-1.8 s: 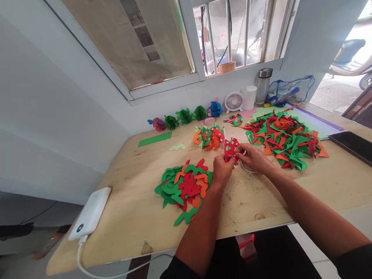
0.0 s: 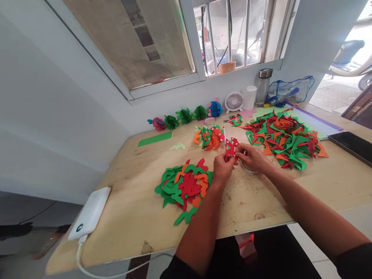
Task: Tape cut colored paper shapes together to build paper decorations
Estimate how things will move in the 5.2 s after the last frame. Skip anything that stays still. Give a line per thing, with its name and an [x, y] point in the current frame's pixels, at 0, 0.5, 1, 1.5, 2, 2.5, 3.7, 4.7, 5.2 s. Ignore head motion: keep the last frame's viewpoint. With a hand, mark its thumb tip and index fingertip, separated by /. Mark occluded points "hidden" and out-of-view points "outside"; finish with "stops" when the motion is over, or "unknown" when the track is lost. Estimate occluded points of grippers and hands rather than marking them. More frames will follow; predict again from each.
red paper cutout with tape dots: [231, 149] [230, 148] [231, 146] [234, 148] [233, 150] [237, 151] [241, 150] [239, 144] hidden
left hand: [235, 159]/[236, 161] [235, 157]/[234, 159] [238, 153]/[237, 157] [233, 150]/[232, 151] [236, 151]/[234, 156] [246, 158]/[242, 164] [246, 159]/[245, 166] [218, 136]/[216, 139] [247, 153]/[243, 139]
right hand: [237, 155]/[237, 156] [236, 153]/[236, 154] [237, 153]/[240, 156] [237, 151]/[239, 155] [237, 149]/[239, 155] [237, 148]/[239, 153] [243, 140]/[245, 146] [247, 138]/[244, 143] [235, 155]/[228, 146]

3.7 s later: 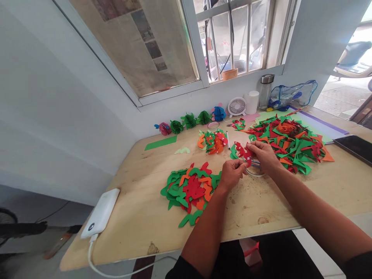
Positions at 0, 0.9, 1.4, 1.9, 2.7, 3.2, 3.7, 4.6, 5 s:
wavy green paper cutout: [216, 180] [216, 180] [216, 180] [216, 180] [226, 181] [233, 173] [227, 173] [217, 173] [217, 173]
left hand: [249, 163]/[248, 170] [221, 140]/[219, 143] [249, 157]/[246, 143] [269, 170]/[270, 162] [224, 180]/[221, 176] [228, 175]/[230, 170] [237, 153]/[233, 155] [237, 157]/[234, 151] [231, 154]/[231, 152]
right hand: [246, 144]/[248, 150] [249, 142]/[247, 147] [237, 159]/[231, 150] unknown

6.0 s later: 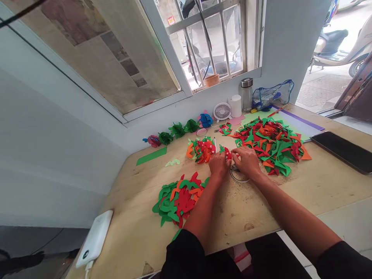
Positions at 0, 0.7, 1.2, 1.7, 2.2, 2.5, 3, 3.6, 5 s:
red paper cutout with tape dots: [228, 153] [224, 146] stops
wavy green paper cutout: [206, 182] [206, 182] [206, 182] [216, 187] [222, 163] [226, 165] [220, 170] [223, 176] [219, 175]
left hand: [229, 160]/[225, 158] [222, 155]/[221, 154] [215, 160]/[218, 159] [217, 179]/[219, 177] [221, 167]/[224, 166] [225, 169]/[228, 168] [211, 167]/[213, 163] [229, 173]/[228, 172] [224, 169]/[223, 173]
right hand: [233, 154]/[231, 154] [234, 154]/[232, 155] [234, 154]/[232, 155] [234, 154]/[232, 155] [225, 158]/[223, 160] [224, 160]/[226, 163] [226, 161]/[223, 160] [225, 164]/[220, 161] [242, 172]/[243, 168]

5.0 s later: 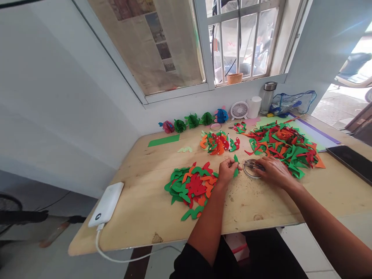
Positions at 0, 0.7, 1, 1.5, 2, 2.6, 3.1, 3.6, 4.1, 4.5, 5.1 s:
wavy green paper cutout: [236, 166] [230, 161] [234, 160] [243, 158] stops
thin roll of white tape: [253, 170] [253, 170] [254, 168] [254, 165] [253, 158] [251, 161] [249, 161] [248, 159] [250, 160] [249, 160] [245, 161]
small black thread snips: [256, 165] [257, 159] [265, 155] [273, 154] [269, 154] [271, 154] [271, 154] [266, 157] [262, 158] stops
left hand: [240, 162]/[237, 166] [230, 164]/[229, 162] [244, 167]/[244, 163] [255, 174]/[256, 175] [255, 165]/[255, 167] [252, 167]/[254, 159] [250, 165]/[253, 158] [249, 163]/[250, 156] [250, 163]/[252, 156] [249, 163]/[251, 157] [247, 164]/[249, 157]
right hand: [256, 169]/[256, 166] [254, 162]/[255, 158] [259, 157]/[261, 153] [269, 150]/[268, 150] [265, 154]/[262, 154] [263, 156]/[263, 159] [266, 154]/[263, 152] [265, 154]/[258, 160] [260, 156]/[256, 165] stops

